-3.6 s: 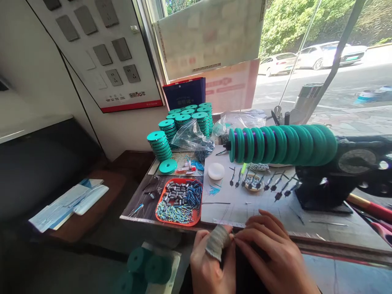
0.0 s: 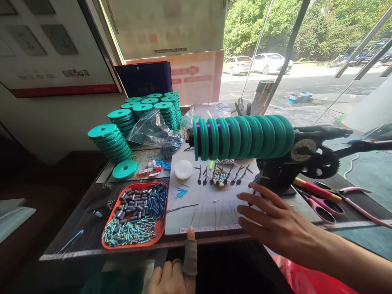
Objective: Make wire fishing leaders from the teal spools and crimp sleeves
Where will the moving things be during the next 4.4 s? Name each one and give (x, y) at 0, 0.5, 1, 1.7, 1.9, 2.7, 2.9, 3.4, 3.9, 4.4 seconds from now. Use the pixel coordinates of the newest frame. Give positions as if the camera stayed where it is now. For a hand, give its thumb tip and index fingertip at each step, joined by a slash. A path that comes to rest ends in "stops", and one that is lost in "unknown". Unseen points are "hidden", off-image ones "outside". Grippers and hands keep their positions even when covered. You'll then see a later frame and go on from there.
thin fishing leader line with small fittings: (195, 216) (195, 215) (237, 222) (243, 228) (242, 233) (248, 239) (250, 238) (249, 235) (245, 237) (243, 237)
right hand: (247, 224)/(243, 223) (249, 223)/(245, 224) (255, 221)/(252, 230) (247, 225)/(249, 232) (248, 236)/(252, 247) (252, 241)/(255, 247) (253, 239)/(257, 247) (266, 239)/(258, 237) (253, 250)/(242, 251) (249, 250)/(239, 245)

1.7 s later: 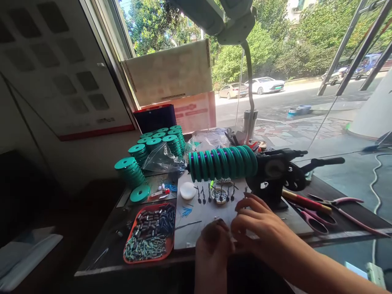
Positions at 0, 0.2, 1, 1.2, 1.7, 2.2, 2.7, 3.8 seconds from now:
thin fishing leader line with small fittings: (232, 233) (231, 236) (236, 241) (237, 239) (239, 240) (236, 241) stops
left hand: (224, 229)/(229, 237) (229, 236)/(232, 246) (236, 239)/(235, 231) (241, 240)/(239, 261) (237, 246)/(241, 259) (237, 248)/(237, 249) (237, 249)/(237, 249) (244, 254)/(250, 247)
right hand: (234, 230)/(237, 235) (233, 236)/(238, 246) (237, 241)/(242, 247) (239, 240)/(243, 248) (250, 241)/(248, 242) (238, 247)/(237, 255) (234, 246)/(235, 251) (239, 248)/(238, 253)

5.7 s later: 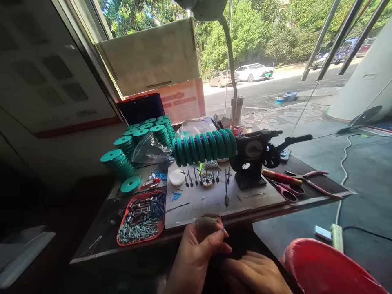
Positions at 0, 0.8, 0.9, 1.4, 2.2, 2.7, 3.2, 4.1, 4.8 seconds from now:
thin fishing leader line with small fittings: (224, 229) (212, 220) (213, 220) (220, 227) (203, 209) (208, 205) (233, 227) (244, 229) (224, 213)
left hand: (225, 232)/(223, 229) (213, 223)/(213, 224) (214, 223)/(216, 224) (219, 229)/(216, 225) (206, 215)/(209, 216) (214, 221)/(219, 224) (237, 227)/(233, 228) (244, 228)/(238, 226) (234, 220)/(231, 222)
right hand: (233, 267)/(224, 267) (216, 219)/(208, 208) (216, 219)/(210, 212) (225, 228)/(221, 222) (212, 208)/(211, 207) (211, 204)/(207, 205) (231, 241)/(225, 223) (257, 246)/(254, 255) (225, 216)/(229, 214)

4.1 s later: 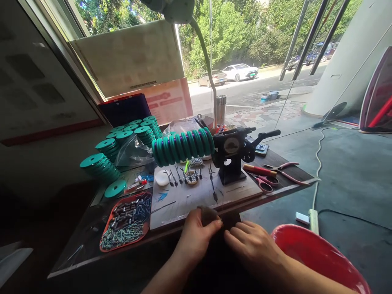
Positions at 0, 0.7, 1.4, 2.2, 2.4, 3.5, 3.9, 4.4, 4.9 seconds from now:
thin fishing leader line with small fittings: (222, 224) (204, 210) (203, 199) (214, 223) (201, 222) (184, 209) (194, 219) (185, 216) (192, 222)
left hand: (222, 222)/(218, 222) (212, 216)/(211, 219) (209, 212)/(215, 216) (216, 223)/(212, 225) (203, 223)/(209, 222) (186, 218)/(187, 205) (194, 220)/(193, 221) (187, 218)/(192, 213) (192, 221)/(190, 223)
right hand: (233, 238)/(231, 247) (205, 213)/(208, 211) (200, 193)/(198, 195) (219, 251)/(227, 260) (202, 233)/(202, 243) (176, 207)/(181, 214) (194, 220)/(192, 221) (179, 222)/(183, 226) (199, 237)/(193, 234)

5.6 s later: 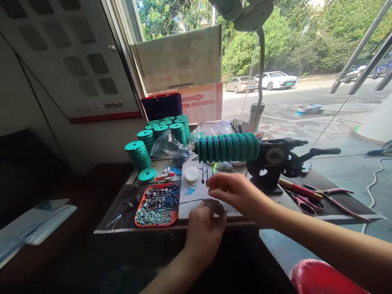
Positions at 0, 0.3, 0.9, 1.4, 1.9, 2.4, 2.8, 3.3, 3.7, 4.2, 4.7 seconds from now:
thin fishing leader line with small fittings: (217, 200) (229, 214) (213, 199) (227, 217) (215, 197) (227, 219) (212, 202) (232, 219) (232, 223) (236, 228) (242, 228)
left hand: (225, 213)/(223, 218) (229, 213)/(221, 218) (223, 214)/(222, 220) (228, 217)/(225, 219) (218, 214)/(224, 213) (224, 215)/(226, 223) (222, 220)/(226, 221) (230, 221)/(226, 219) (231, 224)/(229, 223) (235, 226)/(231, 226) (240, 229)/(237, 229)
right hand: (212, 199)/(210, 196) (236, 236)/(230, 234) (207, 200)/(206, 198) (227, 245)/(226, 251) (209, 188)/(210, 189) (227, 229)/(232, 241) (206, 202)/(207, 203) (236, 231)/(230, 232) (232, 249)/(239, 257) (239, 253)/(250, 267) (251, 259)/(260, 273)

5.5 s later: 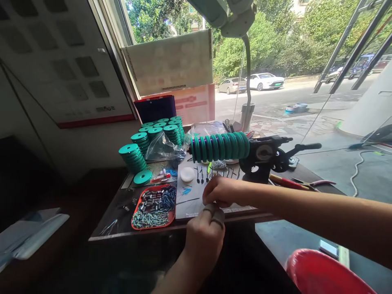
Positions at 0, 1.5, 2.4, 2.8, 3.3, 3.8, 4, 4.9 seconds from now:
thin fishing leader line with small fittings: (211, 203) (230, 213) (231, 214) (229, 214) (240, 224) (245, 224) (245, 225) (251, 223)
left hand: (217, 217)/(224, 218) (235, 220)/(235, 227) (233, 219)/(235, 223) (234, 219)/(234, 222) (241, 222)/(237, 227) (243, 232)/(239, 226) (243, 229)/(237, 223) (248, 225)/(243, 226)
right hand: (205, 202)/(206, 204) (241, 219)/(232, 218) (239, 220)/(233, 222) (239, 220)/(234, 220) (241, 238)/(245, 253) (253, 230)/(249, 229) (253, 225)/(251, 227) (266, 222)/(264, 225)

